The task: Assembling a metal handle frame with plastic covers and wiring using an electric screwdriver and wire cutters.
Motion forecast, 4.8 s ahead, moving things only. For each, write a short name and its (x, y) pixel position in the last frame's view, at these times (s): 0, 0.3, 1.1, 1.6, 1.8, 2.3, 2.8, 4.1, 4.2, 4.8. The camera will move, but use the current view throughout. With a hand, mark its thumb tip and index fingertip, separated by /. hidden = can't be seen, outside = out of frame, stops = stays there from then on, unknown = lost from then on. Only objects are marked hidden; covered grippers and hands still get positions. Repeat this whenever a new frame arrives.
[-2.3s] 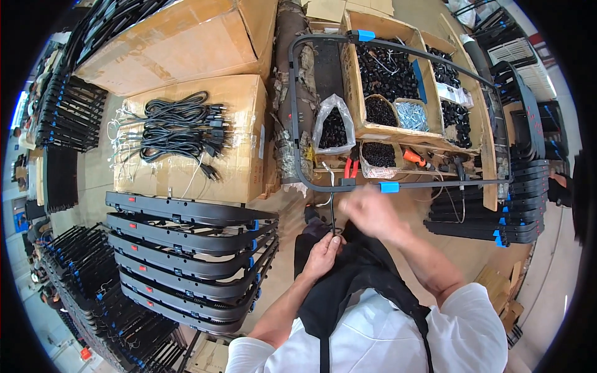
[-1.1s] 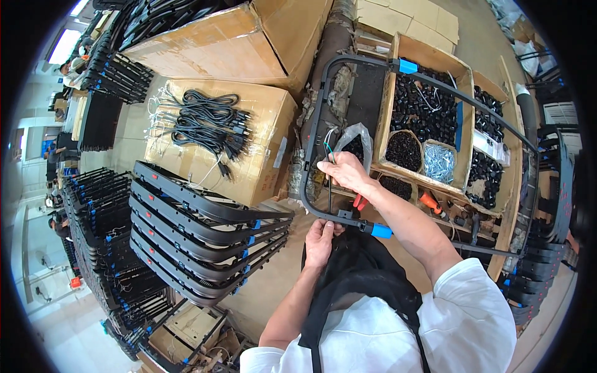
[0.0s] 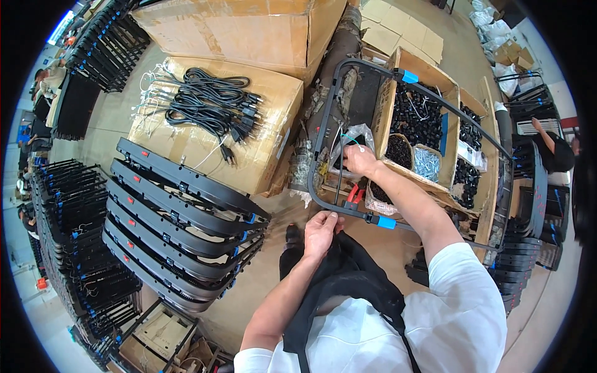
black power cord: (337, 194) (338, 191) (336, 190) (330, 193) (332, 192) (346, 185) (338, 202) (327, 210) (336, 208) (321, 207)
small black cord grommet: hidden hidden (373, 170) (332, 215) (331, 217) (328, 217) (324, 218) hidden hidden hidden
red-handled pliers: (355, 193) (355, 193) (355, 193) (355, 193) (355, 193) (355, 193) (355, 193) (355, 193) (374, 193) (343, 252)
left hand: (334, 214)/(339, 216) (333, 213)/(338, 216) (333, 212)/(336, 213) (329, 209)/(327, 210) (330, 209)/(331, 214) (322, 218)/(319, 214) (322, 218)/(325, 217) (324, 229)/(326, 230) (331, 229)/(333, 230) (324, 227)/(329, 228)
right hand: (343, 164)/(348, 159) (349, 160)/(352, 154) (377, 174)/(375, 170) (335, 215)/(331, 214) (336, 211)/(329, 208) (324, 222)/(323, 217) (331, 220)/(332, 211) (351, 213)/(364, 197) (357, 203)/(373, 188) (330, 257)/(334, 253)

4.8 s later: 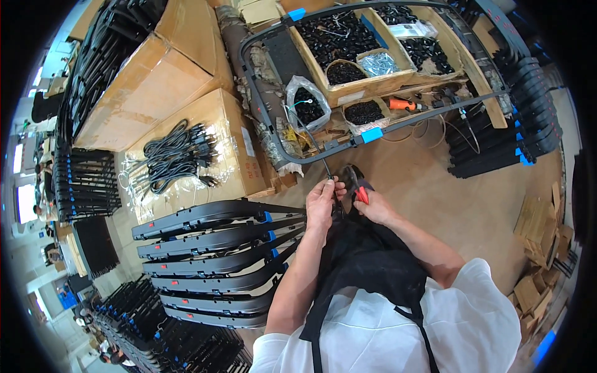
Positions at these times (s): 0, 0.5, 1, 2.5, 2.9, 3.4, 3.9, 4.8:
black power cord: (327, 170) (321, 167) (317, 166) (318, 169) (320, 168) (340, 174) (314, 125) (314, 125)
red-handled pliers: (359, 189) (353, 193) (351, 191) (340, 187) (357, 194) (356, 139) (344, 140) (344, 140)
left hand: (331, 181)/(337, 179) (327, 180)/(334, 181) (324, 178)/(329, 175) (315, 133)/(307, 140) (317, 133)/(309, 137) (334, 130)/(326, 135) (182, 85)/(182, 87) (77, 70)/(49, 75)
right hand: (359, 204)/(361, 198) (362, 208)/(354, 178) (355, 212)/(350, 175) (338, 205)/(336, 170) (355, 210)/(356, 210) (351, 145)/(357, 134) (362, 152)/(358, 160) (420, 144)/(417, 135)

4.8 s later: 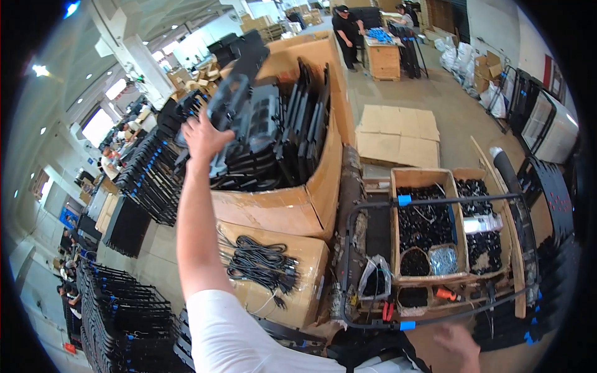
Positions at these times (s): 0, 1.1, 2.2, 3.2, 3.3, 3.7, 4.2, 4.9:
black vented plastic cover: (232, 86) (367, 264) (362, 257) stops
orange power screwdriver: (447, 294) (447, 294) (447, 294) (459, 340) (462, 347) (492, 331) (471, 287) (423, 257)
handful of small black screws: hidden hidden (410, 298) (414, 300) (413, 299) (416, 298) (406, 295) (383, 277)
left hand: (229, 133)/(202, 107) (354, 202)/(356, 178) (400, 306)/(405, 305) (420, 293)/(421, 298) (419, 293)/(420, 297) (424, 289)/(425, 292) (406, 280)/(410, 284) (376, 263)/(383, 265)
right hand: (438, 339)/(440, 330) (370, 268)/(373, 269) (436, 307)/(431, 310) (453, 336)/(456, 331) (457, 344)/(462, 338) (478, 332)/(490, 316) (457, 293)/(462, 273) (409, 263)/(414, 242)

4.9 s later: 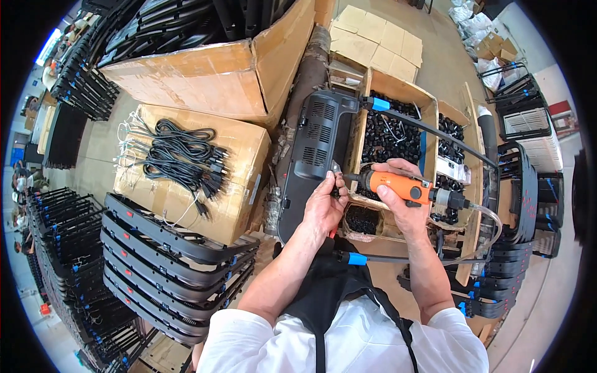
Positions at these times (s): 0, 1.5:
orange power screwdriver: (401, 186) (323, 135)
left hand: (328, 172)/(338, 176) (297, 193)/(290, 183)
right hand: (380, 190)/(392, 162) (314, 151)/(320, 124)

